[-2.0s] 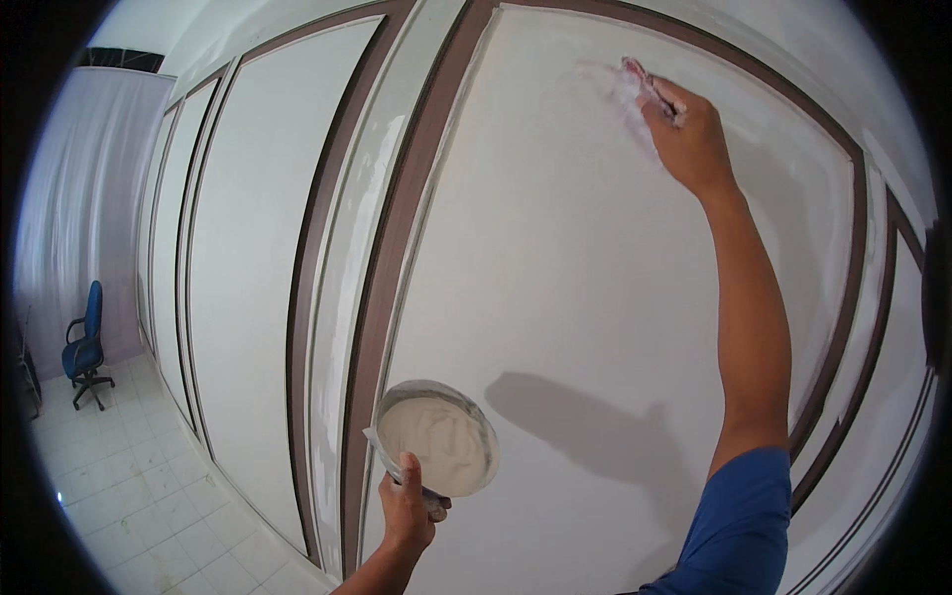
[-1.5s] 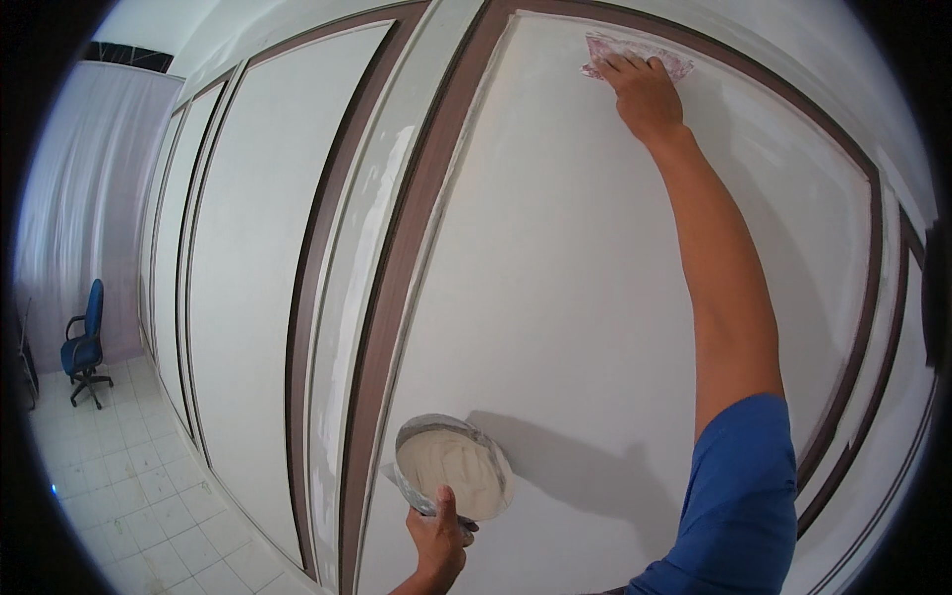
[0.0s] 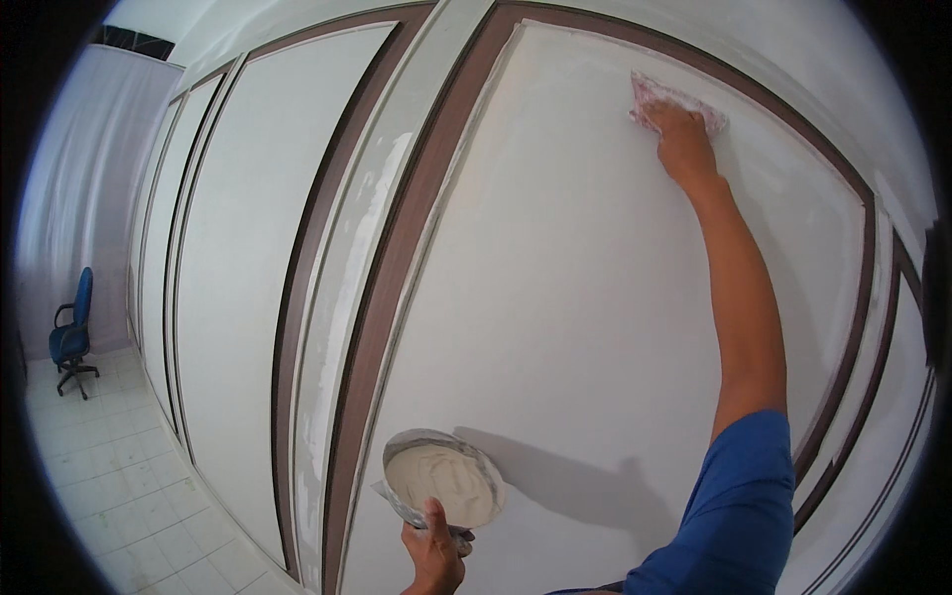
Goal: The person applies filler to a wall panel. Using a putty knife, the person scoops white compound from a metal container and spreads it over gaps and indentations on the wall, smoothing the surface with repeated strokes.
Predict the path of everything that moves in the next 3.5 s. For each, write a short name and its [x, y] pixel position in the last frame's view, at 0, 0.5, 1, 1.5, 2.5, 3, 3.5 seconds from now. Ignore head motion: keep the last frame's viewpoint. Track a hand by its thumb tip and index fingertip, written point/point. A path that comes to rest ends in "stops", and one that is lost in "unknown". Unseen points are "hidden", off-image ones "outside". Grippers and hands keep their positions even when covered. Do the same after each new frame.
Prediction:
red plastic putty scraper: [674, 106] [644, 45] [555, 55] [547, 53] [539, 52] [564, 58] [621, 73]
left hand: [430, 498]/[456, 527] [438, 499]/[442, 499] [445, 499]/[442, 498] [445, 497]/[447, 505] [432, 491]/[452, 525] [432, 494]/[439, 499] [424, 490]/[444, 521]
right hand: [671, 131]/[646, 108] [661, 39]/[669, 36] [576, 49]/[578, 61] [562, 46]/[567, 60] [560, 49]/[563, 59] [585, 50]/[585, 58] [648, 64]/[647, 75]

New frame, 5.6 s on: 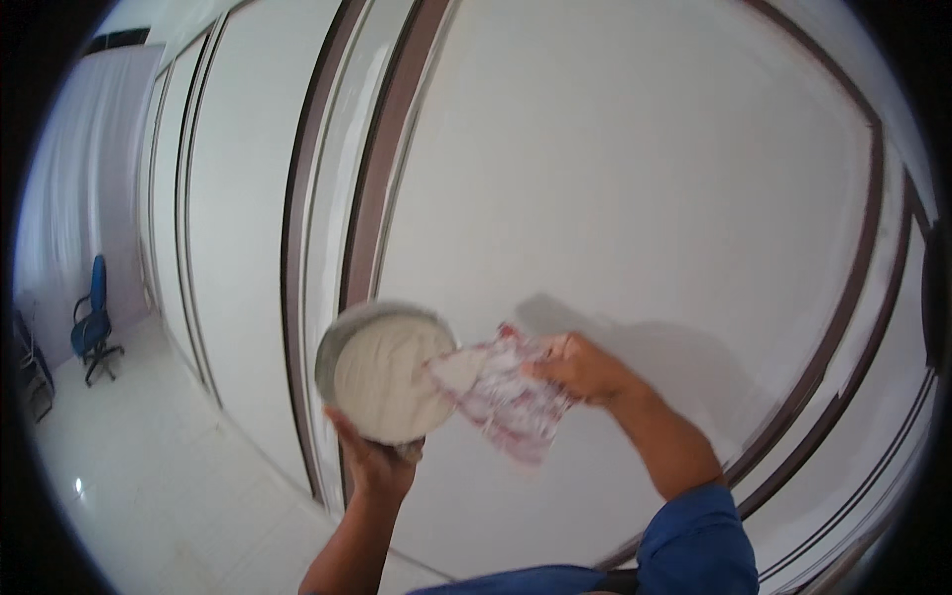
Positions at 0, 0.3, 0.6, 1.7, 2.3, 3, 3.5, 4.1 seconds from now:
round metal container of filler: [388, 373] [358, 361] [391, 366] [443, 368] [443, 370] [445, 368] [435, 358] [429, 378]
red plastic putty scraper: [503, 393] [539, 392] [642, 218] outside outside outside [734, 33] [762, 310]
left hand: [323, 407]/[377, 374] [284, 396]/[342, 361] [331, 391]/[375, 371] [431, 388]/[437, 392] [431, 384]/[450, 406] [430, 387]/[448, 407] [420, 378]/[431, 387] [378, 398]/[414, 388]
right hand: [527, 369]/[523, 373] [560, 361]/[548, 354] [678, 201]/[664, 182] outside outside outside [760, 37]/[760, 47] [777, 331]/[786, 316]

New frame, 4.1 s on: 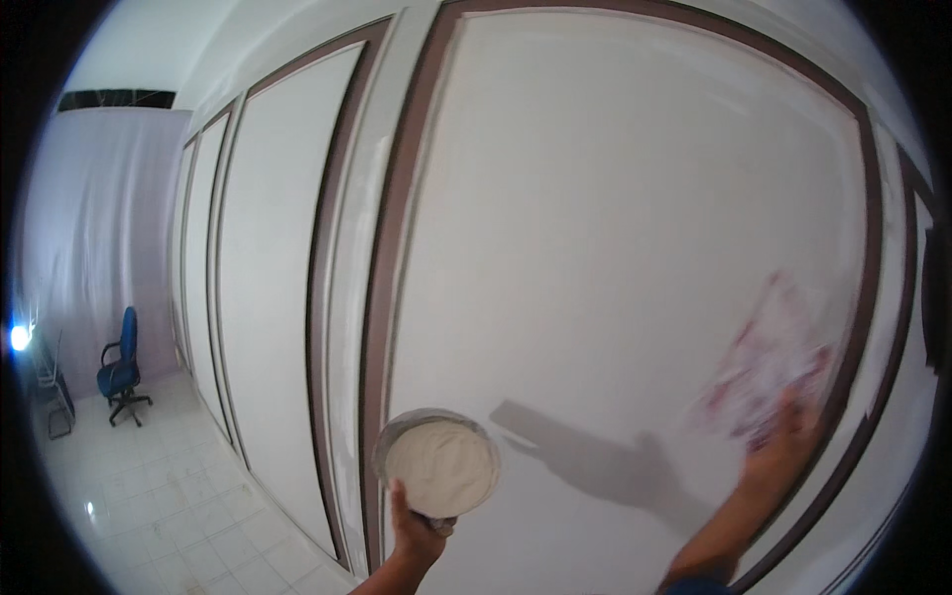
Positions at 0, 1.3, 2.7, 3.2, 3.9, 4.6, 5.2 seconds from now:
round metal container of filler: [437, 463] [383, 473] [496, 566] [504, 570] [404, 515] [361, 487] [373, 488]
red plastic putty scraper: [765, 366] [698, 406] [561, 581] [566, 591] [796, 395] [864, 79] [822, 53]
left hand: [387, 481]/[424, 471] [353, 498]/[348, 461] [439, 574]/[469, 557] [457, 569]/[490, 566] [361, 536]/[389, 525] [307, 492]/[352, 493] [327, 496]/[378, 533]
right hand: [780, 385]/[791, 365] [729, 423]/[733, 399] [610, 575]/[590, 574] [575, 579]/[565, 563] [840, 402]/[824, 384] [883, 129]/[873, 91] [843, 94]/[828, 59]

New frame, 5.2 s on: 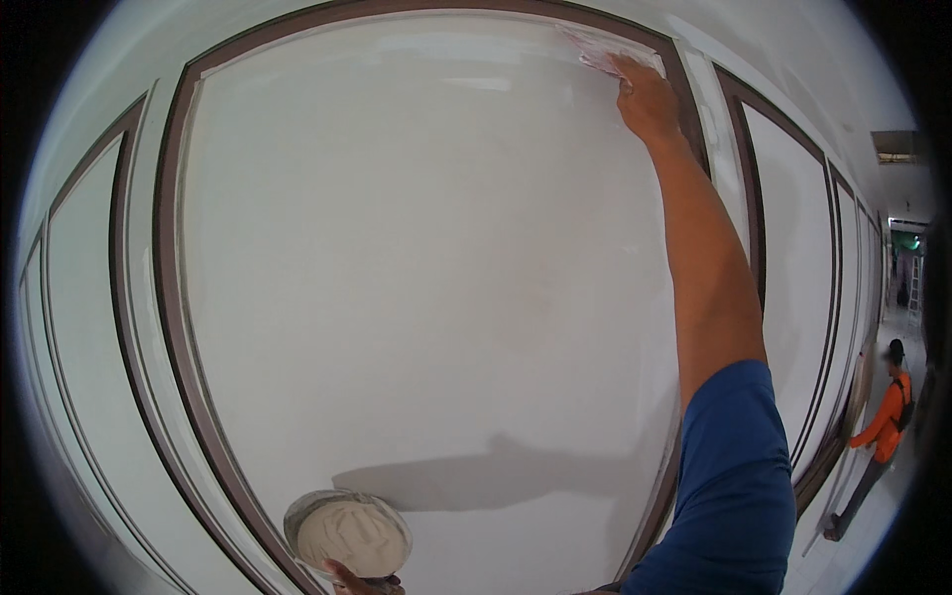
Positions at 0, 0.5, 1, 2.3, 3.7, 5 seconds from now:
red plastic putty scraper: [604, 52] [600, 52] [654, 85] [615, 37] [644, 51] [423, 16]
left hand: [321, 560]/[374, 569] [325, 561]/[375, 574] [327, 559]/[378, 573] [332, 564]/[378, 570] [334, 558]/[369, 559] [343, 561]/[370, 557]
right hand: [625, 81]/[611, 55] [624, 81]/[608, 56] [668, 102]/[662, 83] [621, 63]/[623, 57] [648, 73]/[649, 65] [434, 49]/[441, 41]

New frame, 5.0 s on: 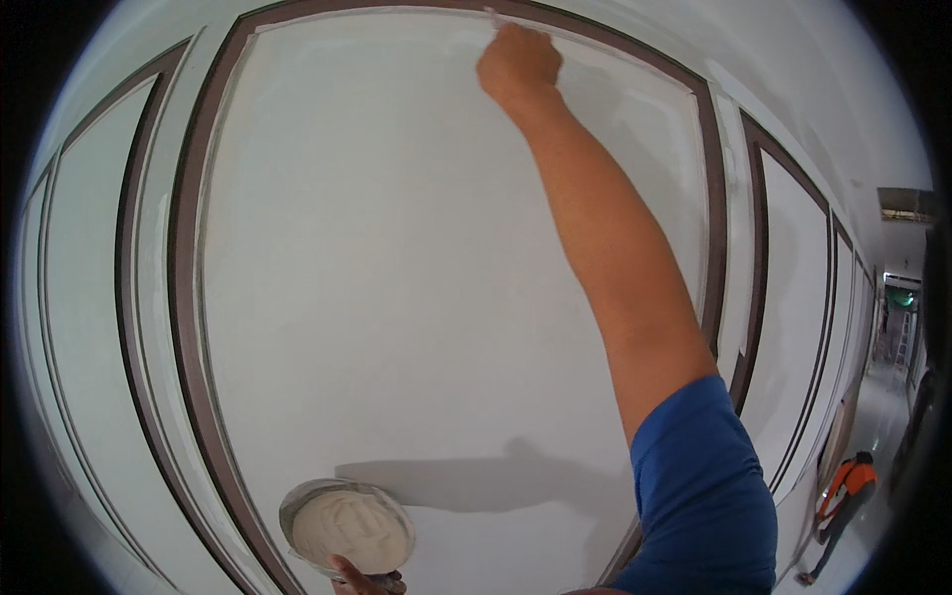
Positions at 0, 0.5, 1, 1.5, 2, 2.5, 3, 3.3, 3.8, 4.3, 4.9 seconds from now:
round metal container of filler: [347, 528] [344, 529] [344, 530] [346, 531] [345, 529] [348, 529] [344, 531] [348, 531] [353, 524] [334, 559] [308, 580]
red plastic putty scraper: [495, 21] [691, 102] [684, 89] [646, 85] [689, 86] [685, 87] [638, 62] [571, 36] [407, 2] [391, 390] [409, 462]
left hand: [333, 554]/[358, 552] [328, 552]/[361, 558] [327, 555]/[367, 562] [331, 554]/[361, 557] [328, 555]/[360, 558] [328, 556]/[364, 564] [332, 555]/[353, 557] [336, 554]/[359, 558] [355, 551]/[364, 555] [300, 594]/[324, 569] outside/[296, 587]
right hand: [500, 54]/[506, 48] [694, 100]/[697, 95] [687, 111]/[691, 105] [637, 107]/[641, 94] [686, 105]/[692, 102] [687, 109]/[693, 105] [636, 89]/[645, 87] [573, 66]/[581, 65] [411, 37]/[419, 27] [432, 408]/[428, 390] [440, 482]/[434, 450]

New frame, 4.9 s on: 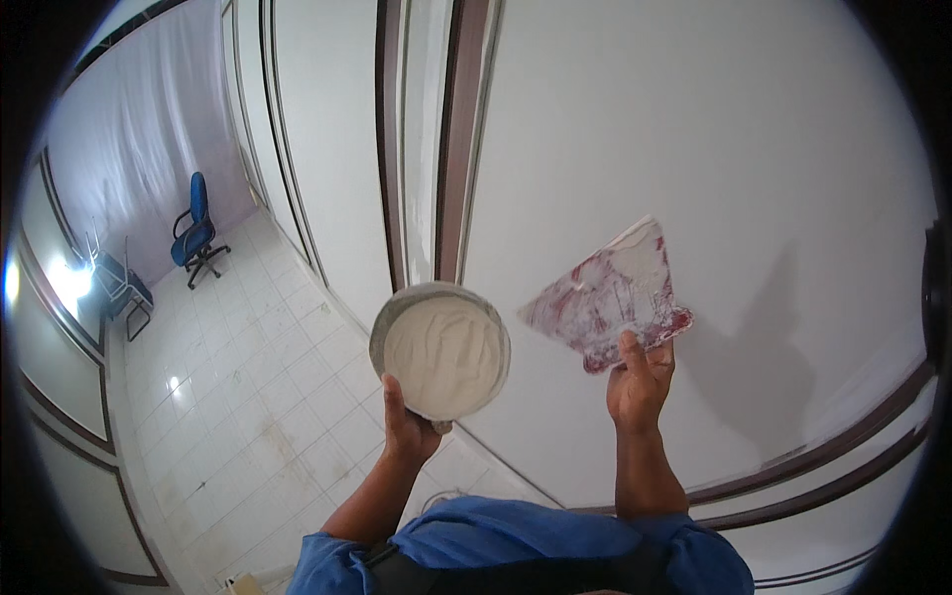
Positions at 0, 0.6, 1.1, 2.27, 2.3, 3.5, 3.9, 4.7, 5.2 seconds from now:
round metal container of filler: [440, 351] [439, 346] [427, 343] [443, 346] [443, 346] [428, 349] [437, 347] [431, 354] [431, 402]
red plastic putty scraper: [613, 297] [544, 363] [523, 359] [488, 344] [488, 348] [469, 344] [475, 353] [495, 362] [508, 290]
left hand: [381, 377]/[424, 351] [387, 370]/[427, 349] [373, 367]/[414, 344] [408, 356]/[434, 367] [406, 356]/[435, 366] [393, 364]/[423, 369] [406, 358]/[428, 368] [398, 373]/[422, 377] [377, 418]/[422, 401]
right hand: [626, 338]/[643, 302] [562, 395]/[555, 365] [552, 396]/[531, 370] [524, 308]/[506, 319] [524, 312]/[508, 323] [500, 334]/[473, 336] [504, 343]/[481, 342] [505, 341]/[495, 338] [545, 267]/[528, 249]

